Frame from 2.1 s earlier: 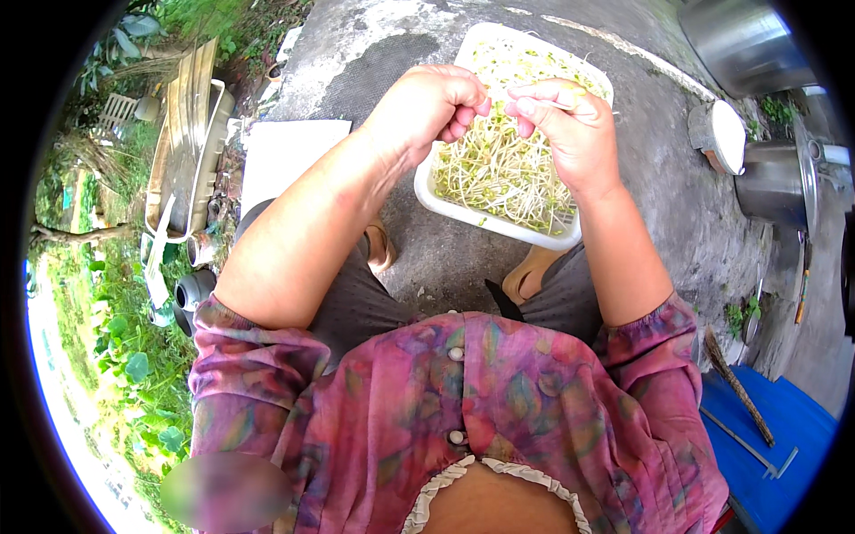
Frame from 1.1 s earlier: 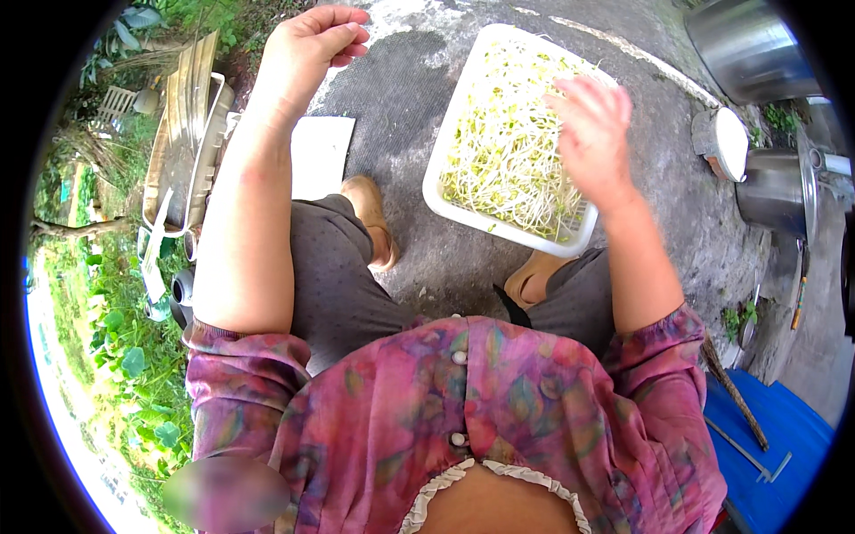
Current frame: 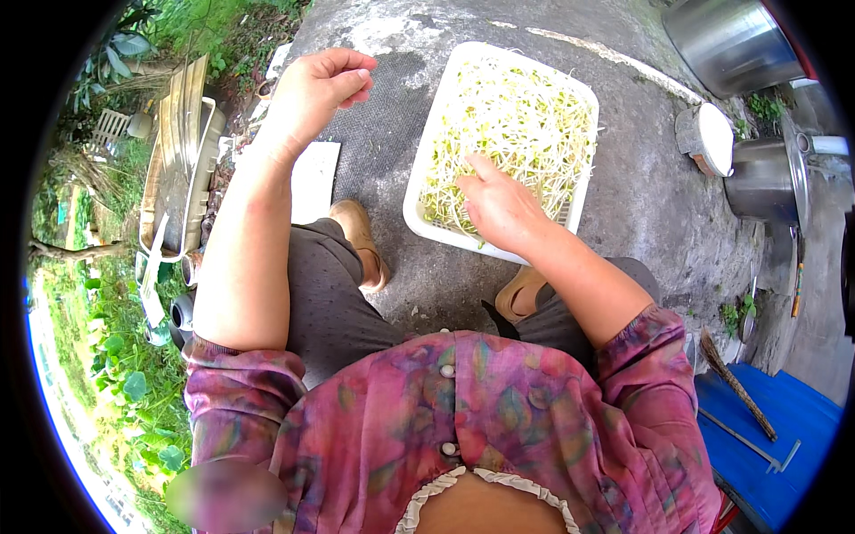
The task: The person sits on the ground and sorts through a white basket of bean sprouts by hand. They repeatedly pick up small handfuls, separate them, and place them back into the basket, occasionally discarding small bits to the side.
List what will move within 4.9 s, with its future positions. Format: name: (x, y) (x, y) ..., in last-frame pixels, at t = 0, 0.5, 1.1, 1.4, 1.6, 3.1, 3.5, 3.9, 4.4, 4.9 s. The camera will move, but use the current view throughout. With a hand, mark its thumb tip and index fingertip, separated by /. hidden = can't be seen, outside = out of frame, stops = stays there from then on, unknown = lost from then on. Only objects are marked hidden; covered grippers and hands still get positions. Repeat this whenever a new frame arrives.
bean sprout: hidden hidden hidden hidden hidden (530, 145) (578, 102) hidden hidden hidden
bean sprout: hidden hidden hidden hidden hidden hidden hidden hidden (585, 132) (525, 147)
left hand: (362, 74)/(373, 66) (437, 160)/(446, 153) (439, 177)/(444, 174) (441, 176)/(441, 174) (445, 173)/(444, 169) (444, 116)/(451, 116) (213, 74)/(204, 74) (274, 41)/(275, 31) (397, 69)/(403, 59) (510, 139)/(523, 149)
right hand: (473, 200)/(470, 194) (475, 223)/(476, 222) (478, 226)/(480, 222) (477, 230)/(480, 225) (476, 227)/(479, 223) (518, 148)/(515, 142) (581, 103)/(572, 92) (571, 144)/(569, 140) (584, 129)/(583, 126) (543, 146)/(547, 143)

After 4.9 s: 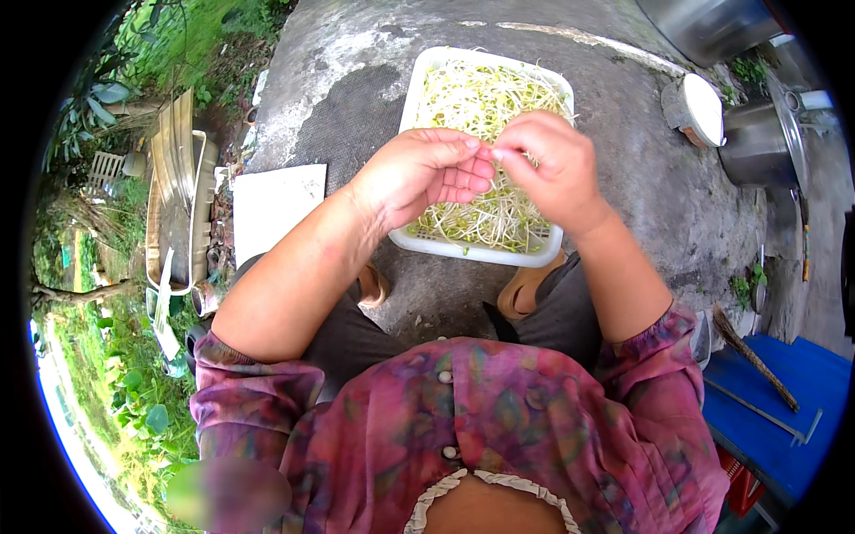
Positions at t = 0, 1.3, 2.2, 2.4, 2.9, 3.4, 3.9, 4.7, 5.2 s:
bean sprout: (486, 150) (457, 149) hidden hidden hidden hidden hidden hidden hidden
bean sprout: hidden hidden hidden hidden hidden hidden (538, 106) (548, 105) (493, 128)
left hand: (471, 143)/(486, 152) (437, 137)/(433, 138) (186, 108)/(187, 101) (209, 91)/(209, 84) (230, 87)/(231, 79) (234, 88)/(238, 80) (245, 86)/(248, 78) (336, 73)/(346, 68) (493, 134)/(494, 141)
right hand: (504, 146)/(507, 142) (464, 154)/(471, 159) (507, 138)/(503, 134) (485, 181)/(481, 173) (497, 174)/(490, 163) (549, 108)/(554, 93) (540, 106)/(538, 104) (554, 91)/(548, 90) (500, 127)/(494, 122)

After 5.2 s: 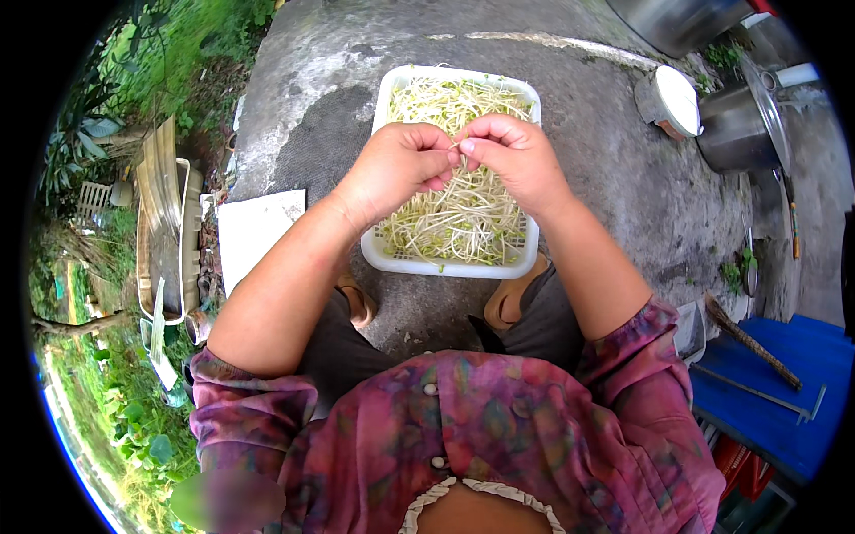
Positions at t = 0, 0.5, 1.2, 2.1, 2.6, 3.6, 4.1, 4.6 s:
bean sprout: (456, 147) (467, 126) hidden hidden hidden hidden hidden hidden
bean sprout: hidden hidden (513, 138) (450, 153) (434, 165) hidden hidden hidden
left hand: (456, 153)/(458, 159) (419, 140)/(429, 138) (368, 124)/(379, 120) (405, 147)/(409, 148) (415, 159)/(415, 167) (227, 114)/(226, 101) (237, 111)/(242, 102) (240, 111)/(248, 110)
right hand: (463, 145)/(456, 141) (480, 130)/(469, 125) (518, 138)/(515, 134) (462, 152)/(462, 147) (446, 169)/(455, 166) (480, 170)/(479, 172) (502, 152)/(499, 155) (519, 114)/(519, 113)

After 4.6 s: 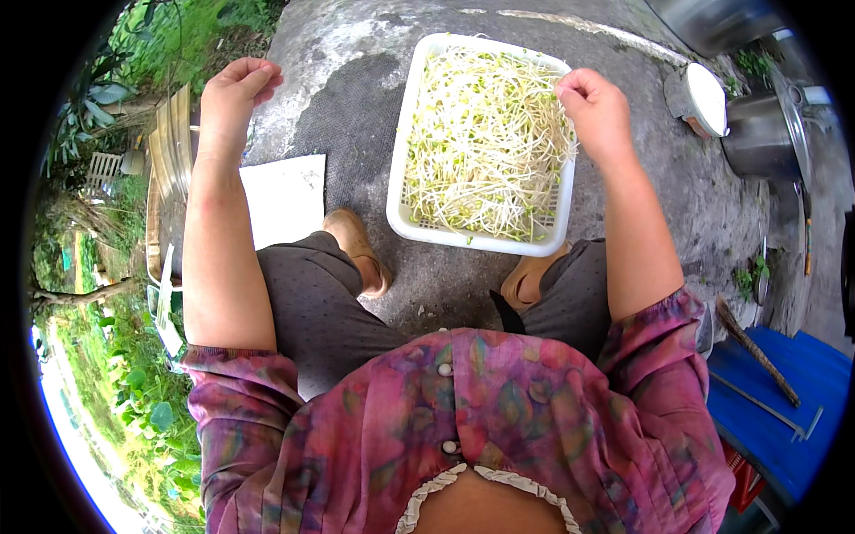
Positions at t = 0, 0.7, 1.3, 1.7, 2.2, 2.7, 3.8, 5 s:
bean sprout: hidden hidden hidden (516, 115) (525, 117) (531, 111) (424, 177) (471, 136)
left hand: (266, 66)/(275, 65) (266, 63)/(274, 62) (272, 65)/(279, 64) (280, 71)/(287, 69) (412, 173)/(416, 168) (413, 180)/(419, 176) (387, 132)/(386, 125) (457, 143)/(451, 140)
right hand: (561, 91)/(561, 90) (525, 134)/(521, 139) (482, 159)/(455, 144) (519, 116)/(514, 117) (522, 126)/(518, 108) (528, 116)/(524, 99) (433, 177)/(429, 174) (462, 153)/(452, 87)

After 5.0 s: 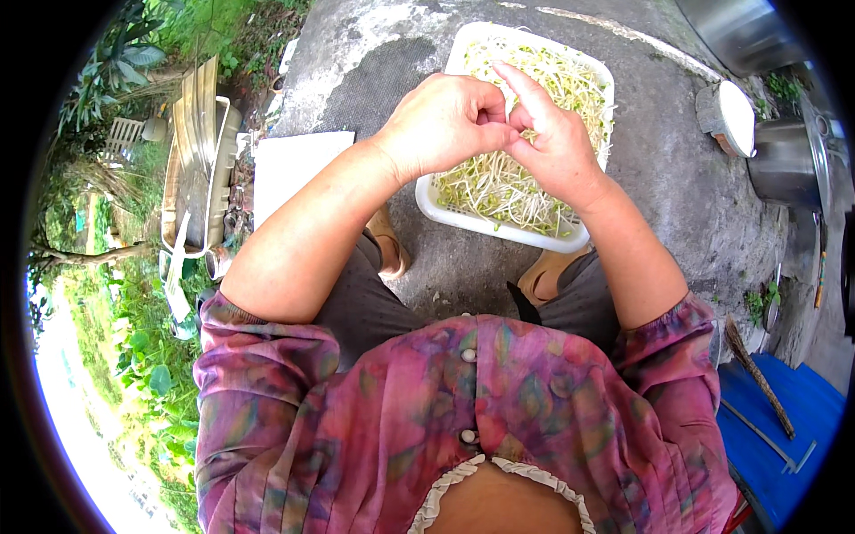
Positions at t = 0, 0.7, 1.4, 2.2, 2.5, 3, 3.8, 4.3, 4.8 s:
bean sprout: (510, 123) (507, 98) hidden hidden hidden hidden hidden hidden hidden
left hand: (495, 129)/(489, 125) (477, 93)/(483, 90) (260, 53)/(253, 42) (288, 55)/(283, 41) (296, 49)/(292, 38) (300, 50)/(297, 40) (306, 49)/(305, 41) (319, 52)/(319, 39) (436, 109)/(445, 97)
right hand: (500, 139)/(496, 73) (507, 124)/(498, 74) (468, 181)/(456, 175) (459, 194)/(459, 195) (460, 193)/(457, 191) (457, 198)/(452, 199) (497, 164)/(499, 163) (495, 134)/(487, 127) (511, 175)/(513, 163)

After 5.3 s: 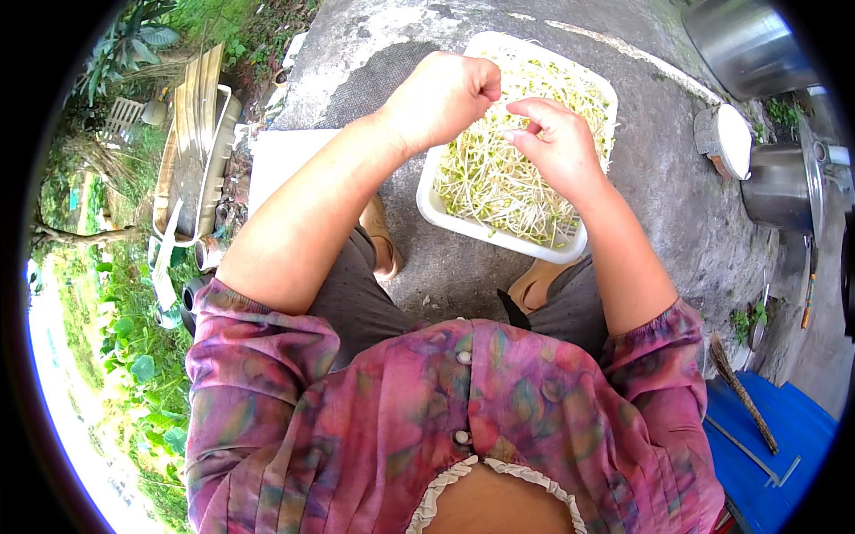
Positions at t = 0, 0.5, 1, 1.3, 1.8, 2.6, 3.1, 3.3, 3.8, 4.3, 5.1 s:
bean sprout: (501, 101) (508, 119) (549, 110) (533, 124) hidden hidden hidden hidden hidden hidden hidden
bean sprout: hidden hidden hidden hidden (477, 139) (515, 130) hidden hidden hidden hidden hidden
left hand: (486, 100)/(488, 94) (490, 106)/(493, 104) (310, 48)/(307, 40) (476, 139)/(474, 134) (486, 126)/(486, 129) (506, 128)/(507, 123) (234, 49)/(214, 41) (293, 55)/(280, 40) (406, 98)/(411, 76) (432, 133)/(441, 107) (450, 146)/(461, 118)
right hand: (512, 133)/(510, 116) (508, 131)/(510, 130) (553, 113)/(548, 100) (539, 125)/(534, 117) (527, 137)/(523, 127) (515, 142)/(516, 147) (512, 150)/(501, 146) (511, 177)/(504, 179) (538, 160)/(535, 147) (526, 167)/(533, 142) (547, 135)/(563, 96)

